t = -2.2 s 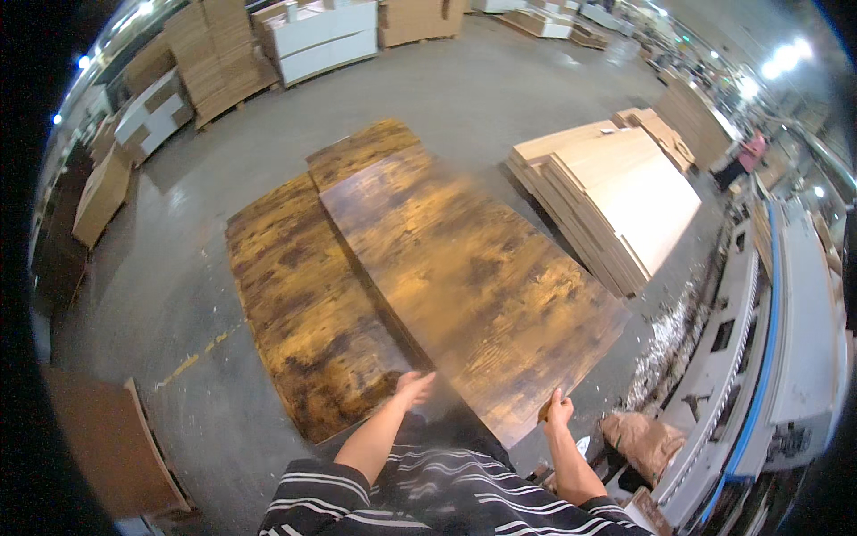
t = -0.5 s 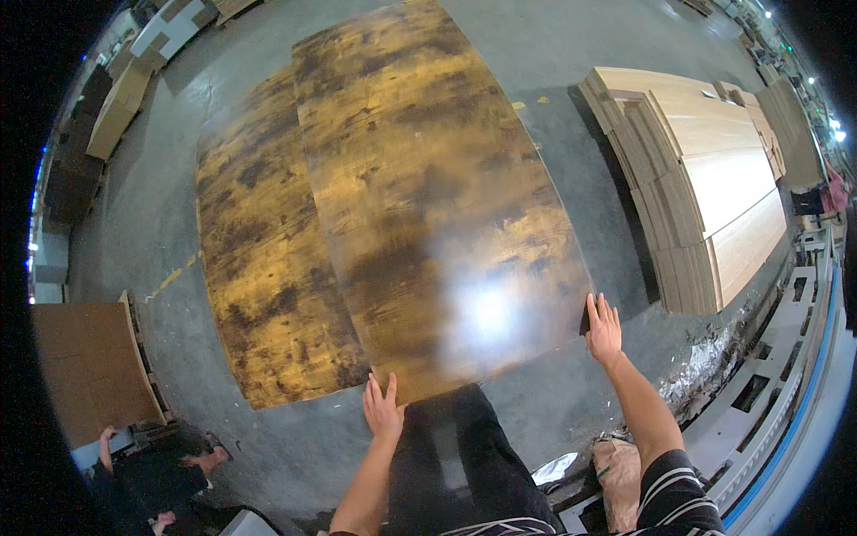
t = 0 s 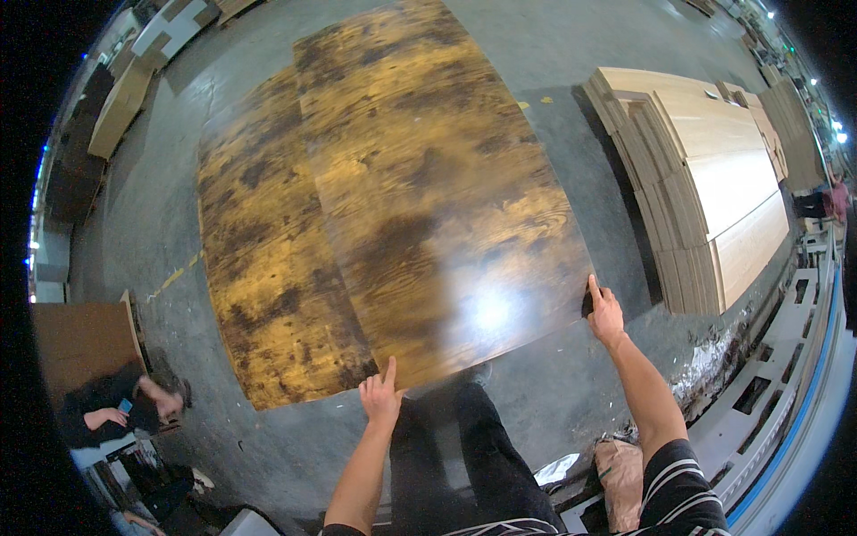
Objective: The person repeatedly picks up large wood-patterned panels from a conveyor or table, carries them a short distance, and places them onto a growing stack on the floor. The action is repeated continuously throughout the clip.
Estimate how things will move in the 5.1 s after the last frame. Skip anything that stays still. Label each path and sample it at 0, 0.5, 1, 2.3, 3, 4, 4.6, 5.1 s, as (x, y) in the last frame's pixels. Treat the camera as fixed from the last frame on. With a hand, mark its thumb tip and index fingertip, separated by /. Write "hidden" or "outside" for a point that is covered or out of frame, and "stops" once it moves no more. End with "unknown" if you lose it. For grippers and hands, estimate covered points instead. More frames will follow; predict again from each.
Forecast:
rustic brown wood-patterned panel: (428, 190) (433, 186) (481, 173) stops
rustic brown wood-patterned panel: hidden hidden (754, 461) (754, 461) (754, 461) (754, 461) outside outside
left hand: (403, 392)/(392, 359) (399, 389)/(393, 355) (437, 459)/(430, 445) (369, 408)/(374, 396) (436, 490)/(455, 484) (494, 482)/(501, 475) (477, 463)/(484, 457) (474, 478)/(481, 471)
right hand: (594, 316)/(595, 276) (596, 312)/(598, 271) (490, 451)/(494, 431) (407, 521)/(408, 518) outside outside outside outside

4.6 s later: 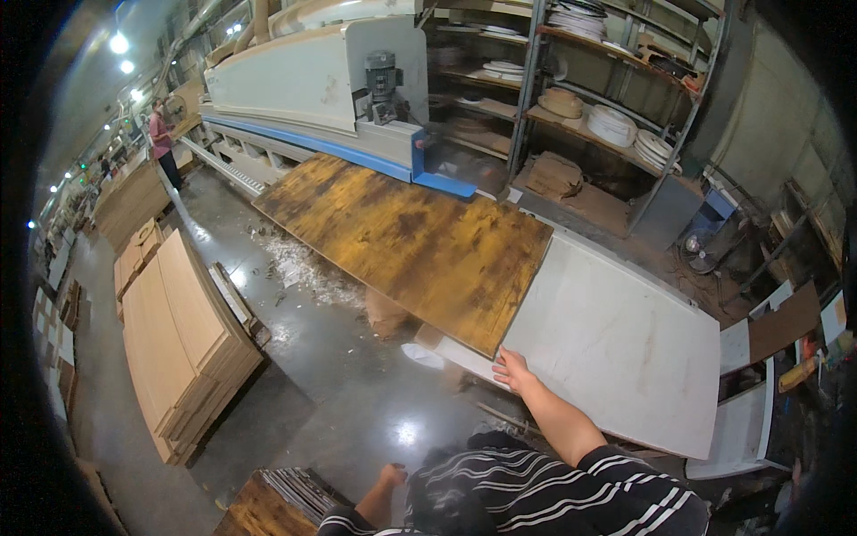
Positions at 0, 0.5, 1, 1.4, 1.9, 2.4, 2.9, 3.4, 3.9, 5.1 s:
rustic brown wood-patterned panel: (402, 244) (437, 258) (480, 281) (511, 302) (541, 326) (553, 384) (573, 418) (569, 431) (509, 453) outside
left hand: (405, 476)/(403, 469) (421, 467)/(419, 460) (434, 493)/(432, 485) (447, 527)/(447, 524) (449, 500)/(449, 492) (479, 445)/(464, 444) (499, 455)/(505, 454) (524, 490)/(491, 488) (472, 531)/(455, 535) outside
right hand: (500, 347)/(502, 354) (538, 368)/(536, 372) (573, 389)/(567, 392) (598, 404)/(593, 404) (619, 435)/(614, 438) (642, 515)/(637, 516) (677, 501)/(671, 508) (698, 482)/(693, 494) (688, 463)/(686, 471) outside

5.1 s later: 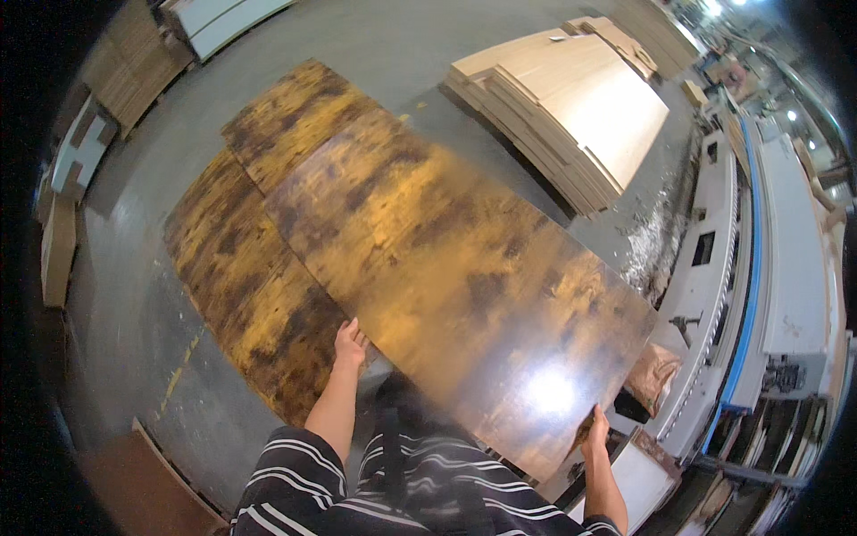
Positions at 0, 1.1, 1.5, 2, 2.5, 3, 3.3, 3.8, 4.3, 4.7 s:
rustic brown wood-patterned panel: (449, 275) (391, 221) (380, 215) (365, 203) (367, 202) (352, 203) (328, 199) stops
left hand: (358, 319)/(349, 322) (473, 388)/(452, 368) (453, 379)/(431, 364) (417, 369)/(396, 347) (378, 378)/(360, 350) (368, 386)/(353, 352) (413, 401)/(406, 383) (408, 431)/(407, 412) (388, 447)/(391, 435) (476, 446)/(479, 435)
right hand: (597, 406)/(587, 410) (563, 272)/(549, 248) (549, 258)/(532, 233) (516, 233)/(502, 210) (489, 233)/(478, 213) (485, 320)/(481, 296) (515, 405)/(520, 402) (502, 418)/(507, 410) (516, 440)/(514, 435) (511, 490)/(506, 487)

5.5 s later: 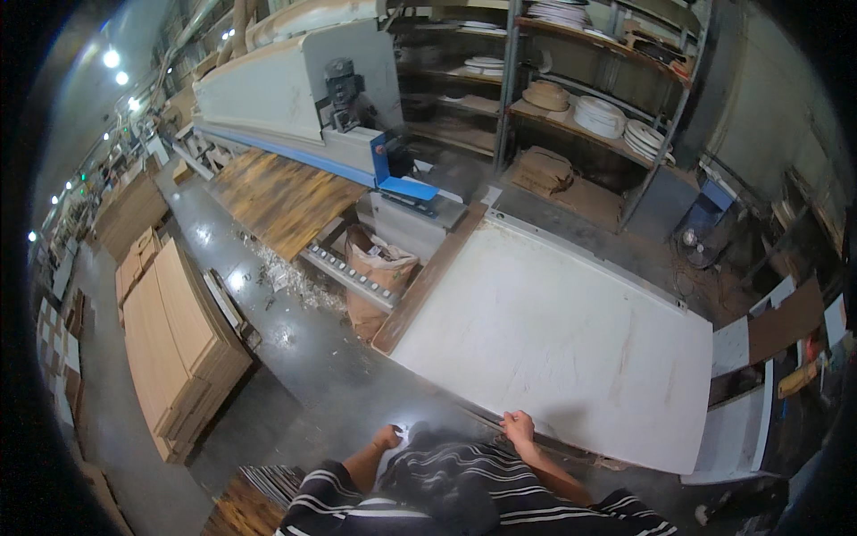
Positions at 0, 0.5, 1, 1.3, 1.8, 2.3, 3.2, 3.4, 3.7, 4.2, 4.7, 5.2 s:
rustic brown wood-patterned panel: (281, 198) (281, 198) (281, 198) (376, 237) (384, 247) (414, 271) (452, 292) (468, 305) (493, 312) (535, 380) (580, 447) (583, 464)
left hand: (403, 438)/(401, 431) (344, 332)/(343, 332) (358, 298)/(364, 307) (384, 325)/(381, 335) (363, 415)/(363, 416) (378, 441)/(379, 440) (411, 505)/(413, 503) (406, 531)/(408, 530) outside (464, 483)/(457, 476) (477, 467)/(475, 464) (515, 506)/(511, 501)
right hand: (504, 414)/(505, 420) (511, 416)/(513, 423) (490, 444)/(495, 454) (488, 437)/(486, 444) (484, 373)/(475, 376) (482, 362)/(477, 367) (565, 380)/(570, 385) (583, 387)/(586, 395) (597, 402)/(598, 408) (601, 478)/(595, 478) (662, 517)/(657, 520) (673, 482)/(669, 486)

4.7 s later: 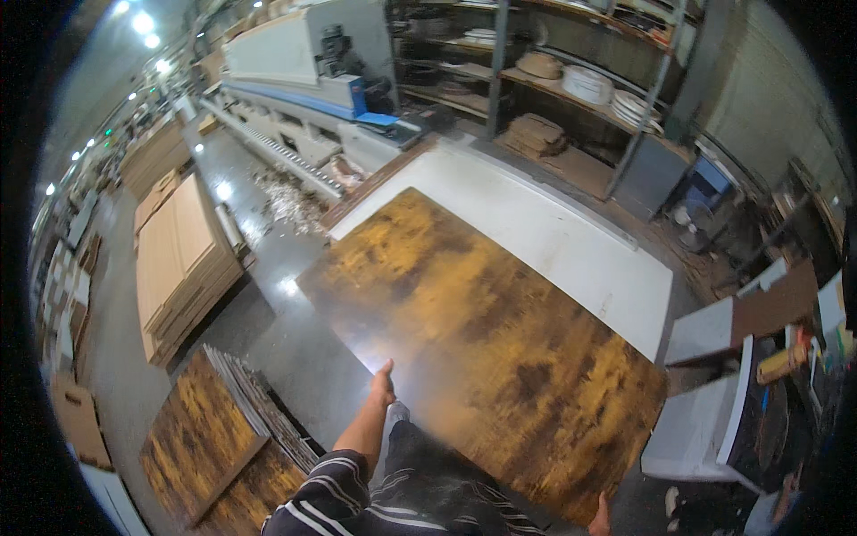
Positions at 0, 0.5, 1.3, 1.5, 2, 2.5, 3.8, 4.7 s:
rustic brown wood-patterned panel: (482, 348) (470, 356) (316, 372) (292, 378) (256, 392) (223, 405) (214, 438) (214, 442)
left hand: (390, 360)/(394, 365) (400, 394)/(402, 392) (268, 439)/(268, 435) (264, 453)/(264, 449) (248, 462)/(258, 464) (260, 442)/(271, 448) (293, 420)/(281, 433) (285, 431)/(271, 439)
right hand: (598, 492)/(593, 496) (614, 447)/(611, 453) (575, 325)/(577, 334) (505, 272)/(511, 282) (329, 250)/(339, 258) (259, 315)/(264, 324) (233, 330)/(216, 342) (226, 337)/(209, 347)

